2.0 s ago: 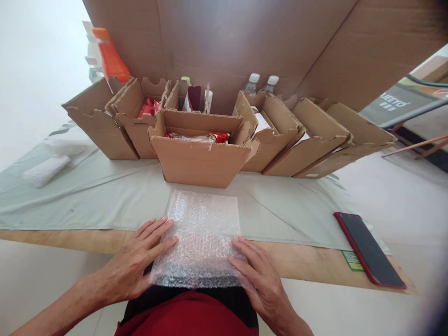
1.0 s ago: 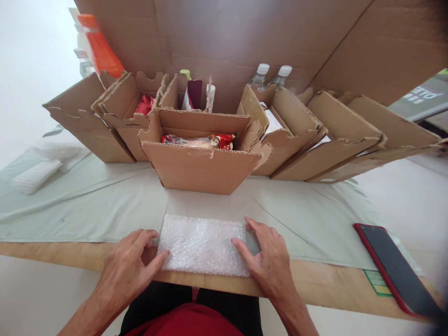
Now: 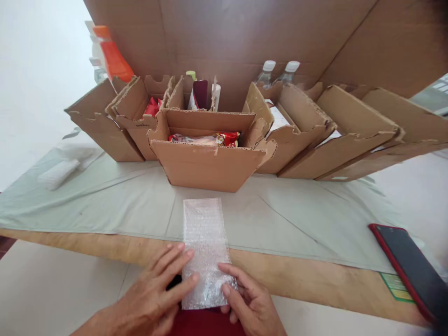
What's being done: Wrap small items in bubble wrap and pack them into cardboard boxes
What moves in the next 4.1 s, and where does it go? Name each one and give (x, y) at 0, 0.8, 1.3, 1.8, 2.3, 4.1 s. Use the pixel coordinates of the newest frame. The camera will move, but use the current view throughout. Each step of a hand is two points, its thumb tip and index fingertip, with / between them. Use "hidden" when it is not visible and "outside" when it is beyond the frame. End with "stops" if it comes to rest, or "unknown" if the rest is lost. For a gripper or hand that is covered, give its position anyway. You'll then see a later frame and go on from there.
small bubble wrap sheet: (206, 252) (206, 233) (204, 228) (203, 253) (205, 246) (293, 230)
cardboard box with red and clear snack packet: (209, 153) (209, 153) (209, 153) (209, 153) (209, 153) (211, 140)
left hand: (167, 285)/(197, 274) (187, 239)/(192, 227) (184, 239)/(184, 222) (200, 253)/(202, 234) (203, 244)/(195, 240) (188, 153)/(201, 145)
right hand: (224, 280)/(216, 267) (221, 250)/(220, 226) (215, 253)/(201, 243) (214, 255)/(203, 250) (218, 255)/(214, 240) unknown

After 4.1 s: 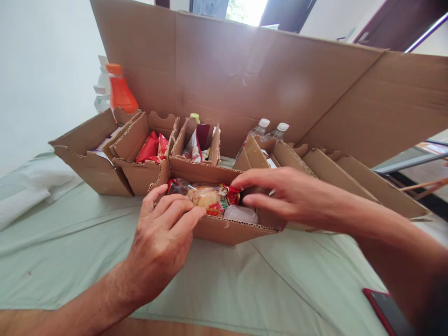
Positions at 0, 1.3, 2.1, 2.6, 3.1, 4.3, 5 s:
cardboard box with red and clear snack packet: (217, 207) (258, 309) (258, 264) (261, 226) hidden (232, 181) (233, 174)
left hand: (189, 218)/(205, 213) (171, 329)/(160, 276) unknown

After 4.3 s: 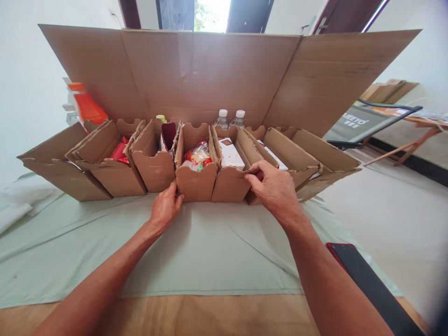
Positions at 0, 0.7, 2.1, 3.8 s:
cardboard box with maroon and white pouch: (156, 157) (156, 157) (179, 275) (196, 220)
left hand: (180, 196)/(181, 183) (177, 205)/(178, 189) (104, 247)/(124, 232) unknown
right hand: (249, 176)/(248, 174) (254, 174)/(255, 157) (284, 298)/(280, 258) (343, 183)/(318, 177)

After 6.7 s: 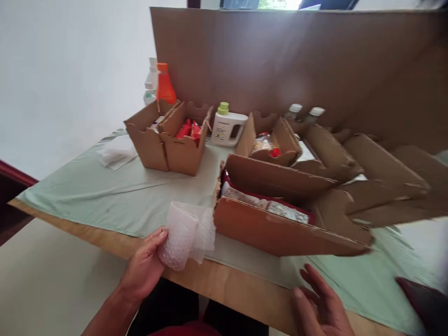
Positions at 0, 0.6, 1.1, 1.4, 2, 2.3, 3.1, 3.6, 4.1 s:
long bubble wrap sheet: (186, 234) (221, 282) (247, 270) (275, 282) (275, 258) (290, 264) (252, 265) (247, 258) (244, 258)
cardboard box with maroon and white pouch: (280, 213) (280, 213) (280, 213) (280, 213) (283, 198) stops
left hand: (168, 229)/(169, 228) (201, 258)/(203, 262) (206, 253)/(207, 240) (218, 233)/(206, 205) (242, 209)/(233, 194) (235, 216)/(224, 187) (211, 240)/(210, 230) (208, 249)/(221, 239) (202, 248)/(214, 239)
right hand: (294, 284)/(303, 266) (263, 320)/(240, 255) (267, 271)/(258, 267) (303, 276)/(294, 271) (301, 238)/(291, 234) (316, 251)/(307, 248) (311, 265)/(307, 264) (231, 252)/(220, 236) (308, 299)/(298, 276)

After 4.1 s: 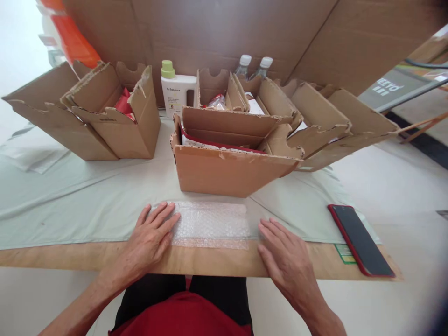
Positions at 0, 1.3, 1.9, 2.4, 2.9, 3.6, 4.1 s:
long bubble wrap sheet: (209, 225) (207, 230) (204, 252) (209, 242) (209, 242) (207, 244) (212, 248)
left hand: (166, 229)/(179, 217) (170, 237)/(177, 217) (161, 216)/(164, 209) (159, 218)/(161, 196) (174, 239)/(184, 225) (153, 278)/(176, 254) (159, 249)/(159, 256)
right hand: (260, 242)/(253, 226) (259, 230)/(248, 230) (270, 225)/(261, 228) (260, 205)/(256, 204) (204, 240)/(198, 223) (265, 278)/(249, 269) (272, 257)/(265, 254)

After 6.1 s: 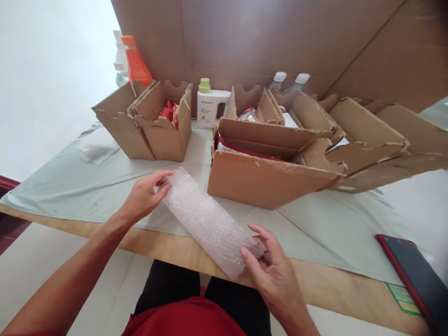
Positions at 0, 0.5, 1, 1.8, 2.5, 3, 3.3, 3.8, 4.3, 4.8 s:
long bubble wrap sheet: (210, 222) (196, 222) (195, 228) (193, 224) (192, 221) (188, 218) (191, 217) (191, 216) (189, 215) (194, 229)
left hand: (168, 184)/(172, 175) (181, 225)/(185, 210) (177, 225)/(180, 205) (177, 247)/(187, 243) (183, 256)/(190, 245) (180, 247)/(185, 248) (176, 234)/(183, 230) (181, 235)/(186, 223) (177, 219)/(179, 208) (196, 240)/(199, 223)
right hand: (243, 245)/(244, 225) (223, 235)/(221, 218) (218, 250)/(209, 232) (215, 258)/(223, 221) (205, 236)/(205, 213) (209, 251)/(193, 244) (204, 231)/(194, 226) (207, 231)/(195, 227) (199, 226)/(190, 221) (202, 241)/(192, 238)

